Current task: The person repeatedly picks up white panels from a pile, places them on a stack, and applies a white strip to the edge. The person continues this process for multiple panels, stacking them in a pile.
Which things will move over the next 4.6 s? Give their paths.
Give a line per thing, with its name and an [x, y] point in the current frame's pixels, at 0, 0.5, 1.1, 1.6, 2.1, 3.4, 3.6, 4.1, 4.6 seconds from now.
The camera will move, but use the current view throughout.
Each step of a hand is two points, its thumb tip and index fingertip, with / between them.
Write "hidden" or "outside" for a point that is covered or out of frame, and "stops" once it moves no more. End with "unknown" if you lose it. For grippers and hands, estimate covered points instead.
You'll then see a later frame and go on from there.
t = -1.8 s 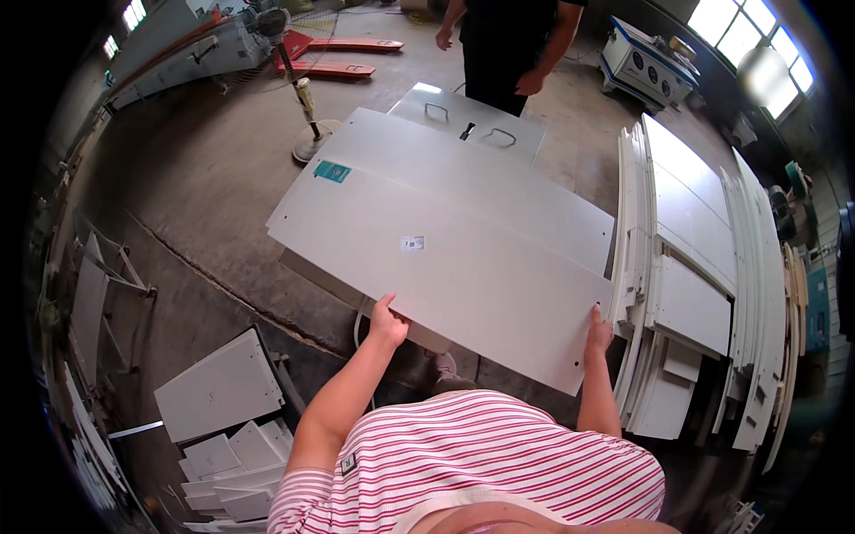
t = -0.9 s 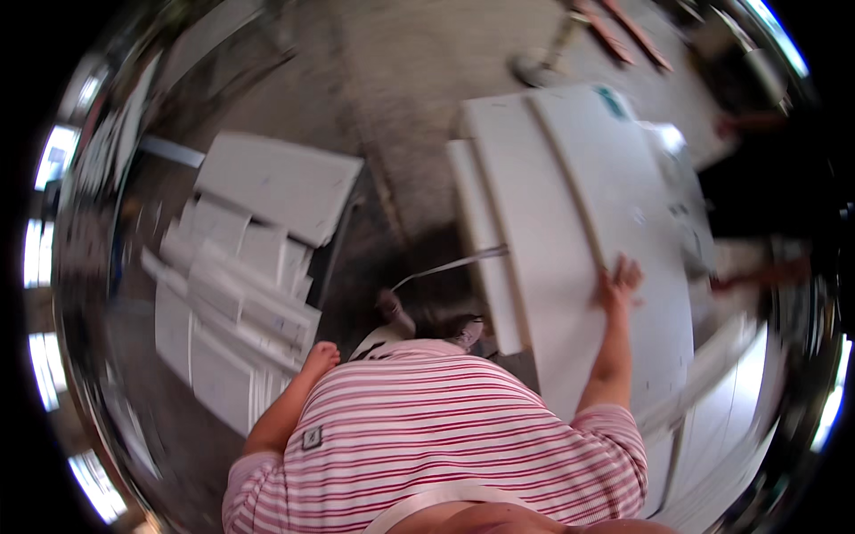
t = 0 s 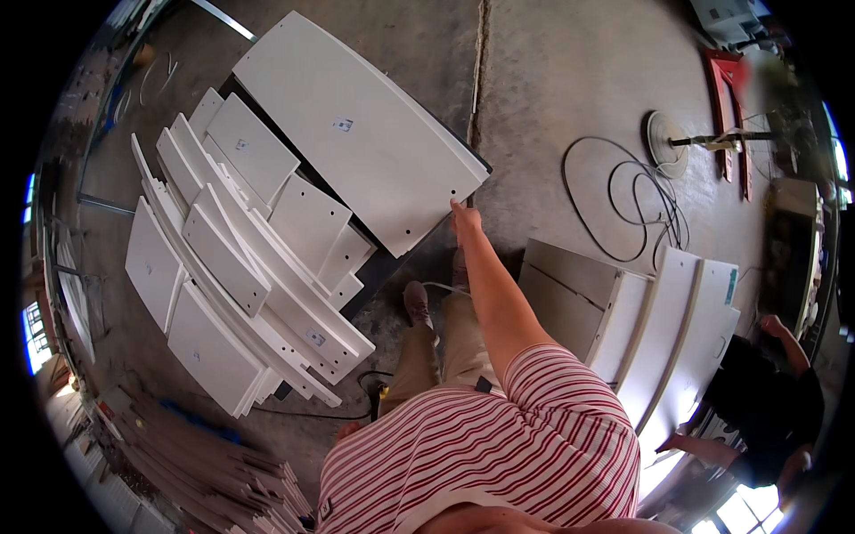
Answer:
white panel with label: [354, 131] [365, 134] [442, 229] [530, 355] [601, 437] [618, 428] [608, 428] [627, 421] [627, 421]
white strapping strip: [448, 287] [448, 287] [448, 287] [448, 287] [448, 287] [448, 287] [448, 287] [553, 300] [699, 274]
left hand: [358, 414]/[362, 417] [383, 411]/[384, 409] [378, 254]/[387, 257] [426, 312]/[433, 311] [546, 430]/[553, 416] [597, 412]/[596, 400] [596, 404]/[596, 390] [556, 326]/[558, 326] [634, 415]/[654, 411]
right hand: [452, 201]/[454, 213] [473, 212]/[476, 217] [584, 327]/[581, 329] [627, 423]/[617, 418] [570, 496]/[559, 490] [566, 489]/[559, 480] [566, 492]/[559, 481] [574, 491]/[572, 494] [643, 440]/[656, 430]

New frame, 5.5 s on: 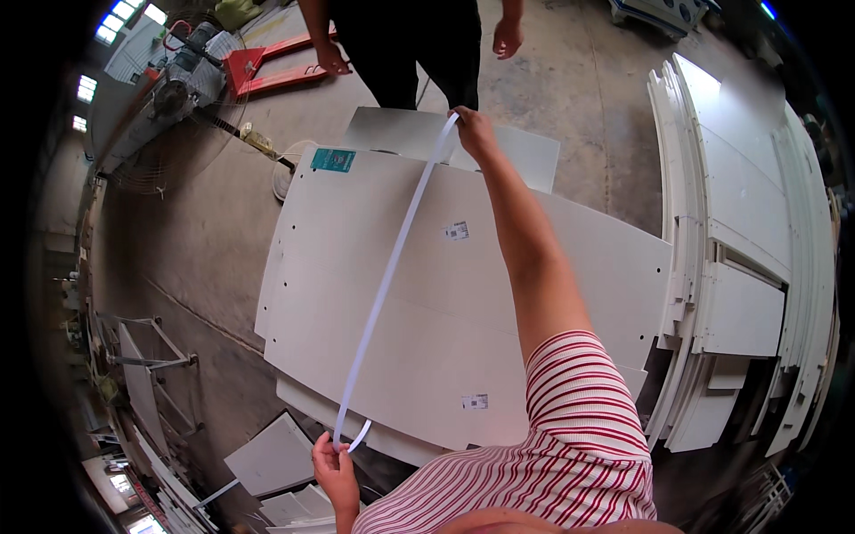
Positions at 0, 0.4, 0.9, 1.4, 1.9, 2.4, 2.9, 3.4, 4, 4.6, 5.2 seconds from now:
white panel with teal sticker: [468, 234] [468, 234] [468, 234] [468, 234] [468, 234] [468, 234] [468, 234] [424, 204] [363, 185] [355, 205] [355, 205]
white panel with label: [441, 374] [441, 374] [441, 374] [441, 374] [441, 374] [441, 374] [441, 374] [423, 342] [352, 317] [341, 329] [341, 329]
white strapping strip: [390, 274] [382, 279] [408, 289] [408, 289] [408, 289] [408, 289] [408, 289] [366, 278] [284, 277] [283, 270] [283, 270]
white strapping strip: hidden hidden hidden hidden hidden hidden hidden hidden [356, 451] [328, 428] [384, 286]
left hand: [344, 453]/[327, 435] [346, 445]/[327, 429] [367, 457]/[348, 441] [389, 483]/[375, 469] [409, 487]/[397, 476] [407, 493]/[399, 483] [409, 490]/[400, 479] [396, 472]/[400, 465] [336, 460]/[339, 451] [316, 478]/[305, 458] [335, 472]/[315, 459]
right hand: [451, 117]/[450, 114] [445, 155]/[445, 142] [550, 276]/[564, 255] [619, 371]/[643, 366] [607, 346]/[603, 342] [570, 342]/[570, 340] [630, 359]/[624, 359] [606, 362]/[593, 361] [503, 378]/[508, 386] [336, 409]/[324, 407] [456, 117]/[452, 116]

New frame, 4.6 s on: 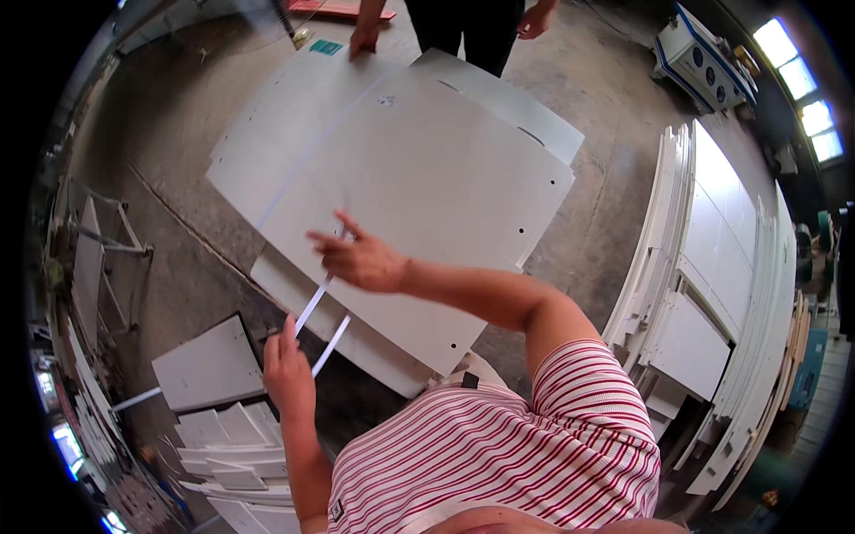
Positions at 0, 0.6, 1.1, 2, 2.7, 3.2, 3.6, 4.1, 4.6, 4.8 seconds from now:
white strapping strip: [315, 300] [422, 175] [415, 185] [397, 246] stops
left hand: [287, 352]/[287, 320] [311, 350]/[293, 329] [322, 338]/[304, 320] [375, 384]/[355, 356] [343, 452]/[320, 440] [364, 458]/[358, 456] [375, 464]/[377, 461] [371, 461]/[369, 457] [346, 443]/[345, 440] [326, 440]/[326, 436]
right hand: [342, 270]/[330, 265] [512, 81]/[509, 80] [487, 109]/[489, 109] [675, 162]/[709, 173] [368, 387]/[360, 372] [342, 396]/[334, 384] [354, 409]/[347, 395] [367, 417]/[362, 405] [349, 406]/[344, 395] [317, 401]/[315, 392]

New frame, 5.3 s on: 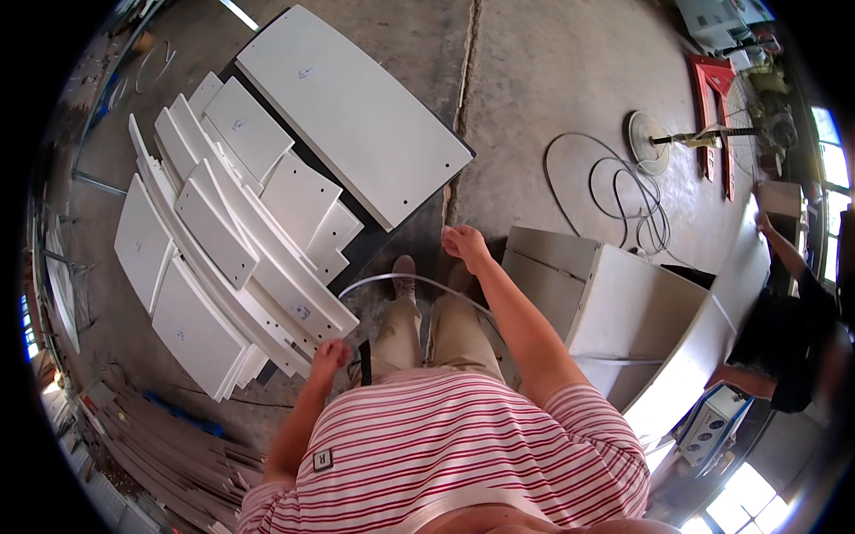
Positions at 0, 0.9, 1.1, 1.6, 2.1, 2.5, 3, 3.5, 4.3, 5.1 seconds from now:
white panel with label: [350, 111] [358, 110] [364, 118] [439, 186] [527, 270] [580, 326] [615, 347] [653, 351] stops
plain white panel: hidden [365, 120] [365, 120] [365, 120] [365, 120] [365, 120] [365, 120] [365, 120] [365, 116] [543, 258]
left hand: [339, 343]/[342, 341] [357, 368]/[360, 365] [365, 367]/[368, 365] [368, 205]/[377, 214] [405, 219]/[416, 222] [549, 313]/[548, 308] [607, 373]/[598, 370] [383, 236]/[384, 237] [407, 235]/[417, 242] [401, 195]/[420, 198]
right hand: [445, 229]/[447, 236] [443, 180]/[446, 185] [461, 201]/[464, 201] [577, 298]/[573, 297] [619, 386]/[604, 382] [566, 455]/[553, 454] [577, 458]/[577, 461] [624, 368]/[621, 363] [530, 289]/[526, 288] [598, 348]/[589, 351]

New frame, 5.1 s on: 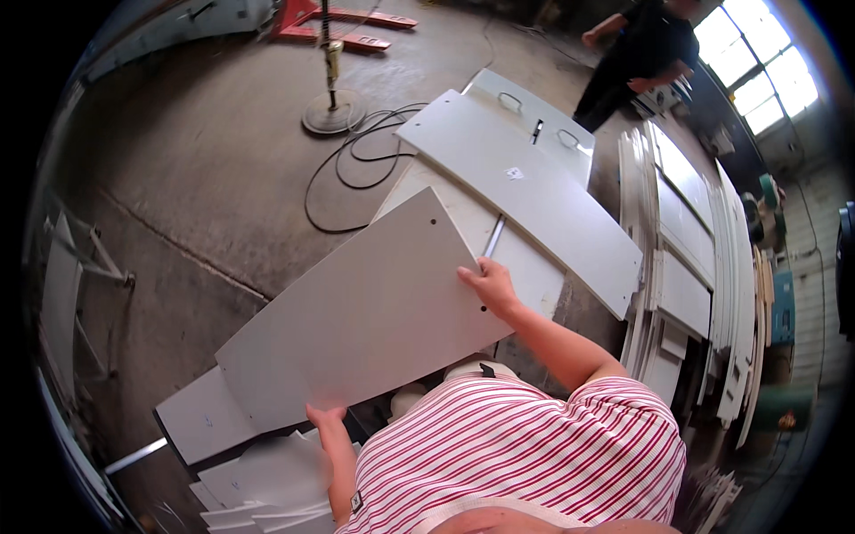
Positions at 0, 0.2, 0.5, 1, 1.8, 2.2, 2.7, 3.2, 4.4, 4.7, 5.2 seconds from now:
plain white panel: [361, 314] [400, 287] [490, 236] [560, 207] [548, 183] [557, 174] [564, 167] [551, 156] stops
white strapping strip: [493, 238] [493, 238] [493, 238] [479, 260] [462, 285] [467, 275] [470, 254] [471, 257] [591, 114] [583, 128] [618, 145]
left hand: [308, 392]/[316, 376] [325, 364]/[336, 347] [406, 273]/[415, 264] [502, 224]/[498, 231] [405, 386]/[405, 385] [428, 373]/[429, 372] [461, 334]/[453, 339] [417, 307]/[409, 305] [569, 212]/[555, 195] [575, 201]/[560, 187] [545, 219]/[522, 205]
right hand: [465, 270]/[472, 274] [541, 256]/[538, 270] [615, 295]/[602, 311] [636, 307]/[631, 318] [518, 237]/[523, 206] [529, 210]/[531, 186] [543, 200]/[542, 176] [548, 201]/[544, 177] [538, 102]/[535, 108] [528, 125]/[524, 117] [587, 181]/[591, 173]

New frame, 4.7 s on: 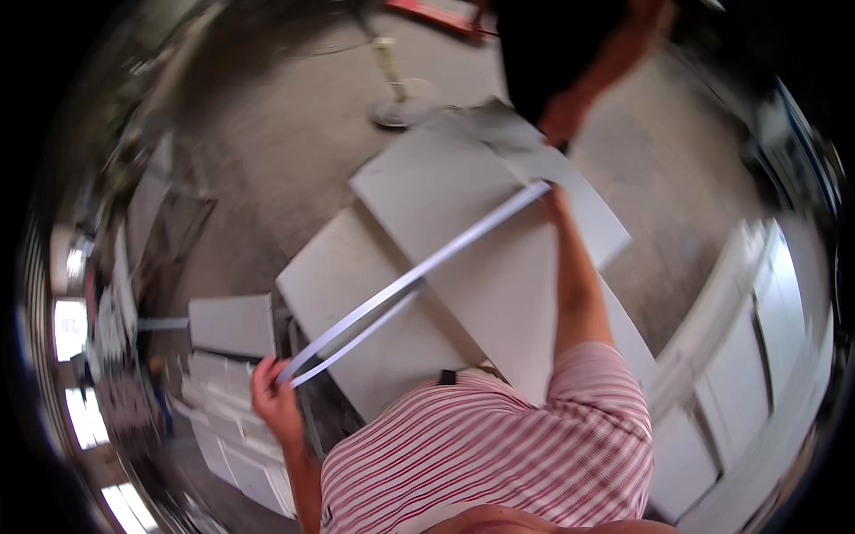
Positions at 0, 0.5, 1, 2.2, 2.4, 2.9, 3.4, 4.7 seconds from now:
plain white panel: [488, 260] [488, 260] [488, 260] [488, 260] [488, 260] [514, 268] [490, 251] [461, 217]
white strapping strip: [401, 283] [418, 344] [418, 344] [418, 344] [418, 344] [447, 258] [388, 239] [390, 176]
white strapping strip: hidden hidden hidden hidden hidden hidden [376, 320] [327, 355]
left hand: [286, 375]/[272, 355] [375, 351]/[353, 325] [366, 401]/[352, 384] [374, 399]/[360, 385] [376, 399]/[361, 384] [371, 408]/[361, 396] [351, 376]/[360, 375] [276, 389]/[274, 381]
right hand: [542, 190]/[541, 178] [594, 299]/[612, 288] [519, 326]/[538, 310] [530, 319]/[545, 311] [548, 320]/[559, 316] [631, 398]/[620, 397] [601, 368]/[589, 359] [582, 294]/[604, 284]

